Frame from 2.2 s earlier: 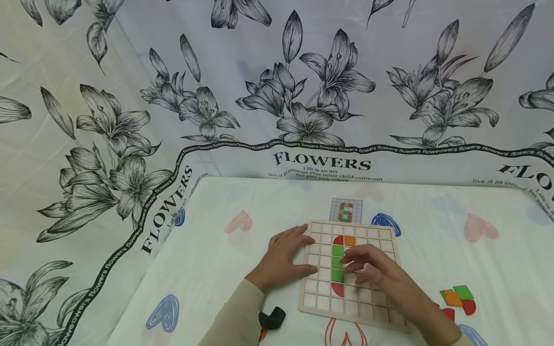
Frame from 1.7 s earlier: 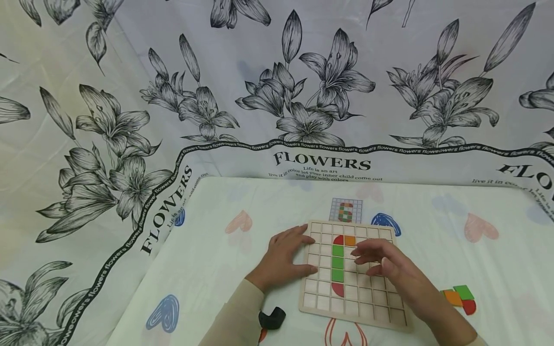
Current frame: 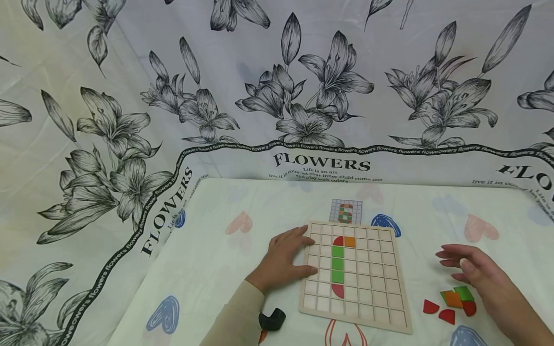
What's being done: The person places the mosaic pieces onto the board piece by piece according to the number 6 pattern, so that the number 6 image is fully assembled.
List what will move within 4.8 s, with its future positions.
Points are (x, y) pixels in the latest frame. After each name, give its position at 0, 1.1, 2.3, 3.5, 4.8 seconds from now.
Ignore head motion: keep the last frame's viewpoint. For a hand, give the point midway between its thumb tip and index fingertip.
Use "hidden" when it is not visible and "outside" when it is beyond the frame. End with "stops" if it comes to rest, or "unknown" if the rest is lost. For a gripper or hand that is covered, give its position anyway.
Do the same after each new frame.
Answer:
orange square mosaic tile: (453, 299) (453, 299) (452, 287) (456, 282) (445, 272)
right hand: (446, 256) (437, 282) (444, 289) (445, 283) (437, 274)

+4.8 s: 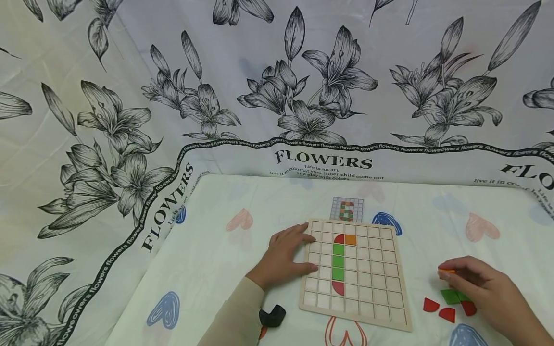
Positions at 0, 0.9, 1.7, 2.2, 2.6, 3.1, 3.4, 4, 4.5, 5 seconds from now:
orange square mosaic tile: (448, 271) (421, 267) (395, 264) (378, 265) (367, 264) (359, 260) (354, 259) stops
right hand: (438, 273) (411, 271) (385, 268) (373, 265) (364, 263) (355, 259) stops

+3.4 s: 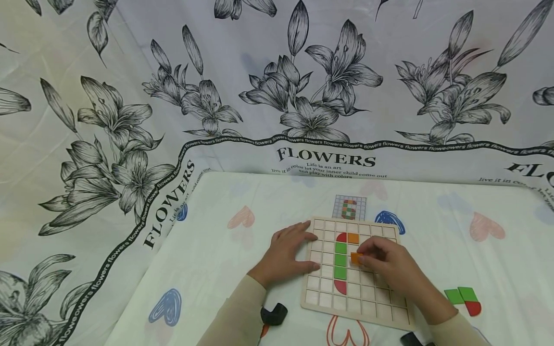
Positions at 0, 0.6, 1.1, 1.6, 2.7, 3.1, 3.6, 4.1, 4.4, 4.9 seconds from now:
right hand: (354, 257) (353, 261) (353, 261) (354, 258) (356, 254) (356, 251) (357, 249) (361, 249) (368, 249) (391, 250)

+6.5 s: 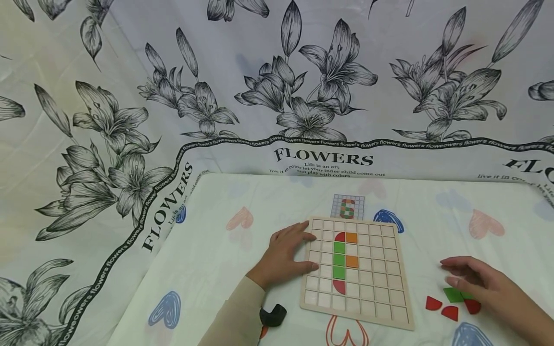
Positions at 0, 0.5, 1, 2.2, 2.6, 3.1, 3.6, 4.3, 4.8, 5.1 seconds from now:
green square mosaic tile: (453, 294) (453, 294) (455, 288) (457, 273) (452, 271) (443, 271) (426, 276) (411, 280) (392, 281) (383, 279)
right hand: (440, 271) (441, 291) (444, 290) (449, 277) (444, 273) (435, 274) (423, 274) (408, 280) (389, 279) (379, 278)

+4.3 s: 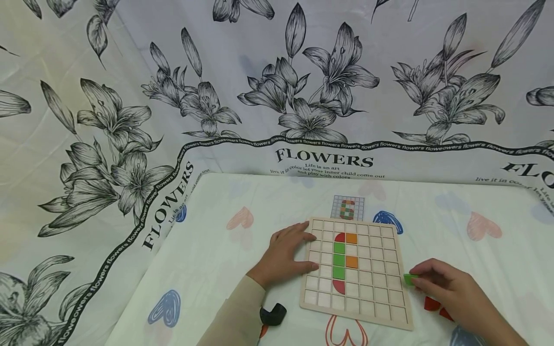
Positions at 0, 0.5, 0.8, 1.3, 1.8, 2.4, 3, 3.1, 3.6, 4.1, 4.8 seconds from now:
green square mosaic tile: (410, 280) (393, 281) (383, 279) (370, 279) (357, 281) (352, 289) stops
right hand: (408, 280) (389, 279) (379, 278) (365, 275) (351, 280) (348, 289) (347, 281) (347, 280) (347, 278) (349, 275) (362, 265)

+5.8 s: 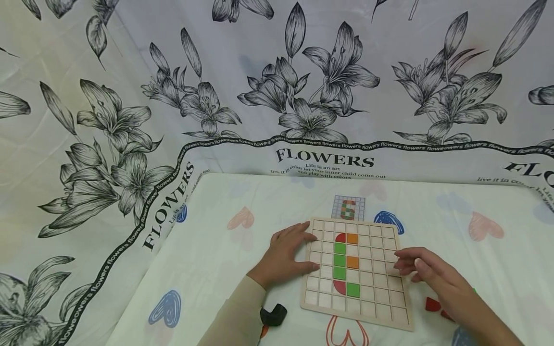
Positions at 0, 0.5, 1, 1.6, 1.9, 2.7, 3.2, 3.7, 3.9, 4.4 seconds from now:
red quarter-circle mosaic tile: (432, 305) (432, 305) (432, 305) (432, 305) (432, 299) (440, 288) (431, 292) (435, 288) (439, 279) (438, 277)
right hand: (402, 259) (425, 264) (431, 269) (426, 299) (426, 300) (433, 284) (428, 280) (425, 290) (426, 281) (437, 275)

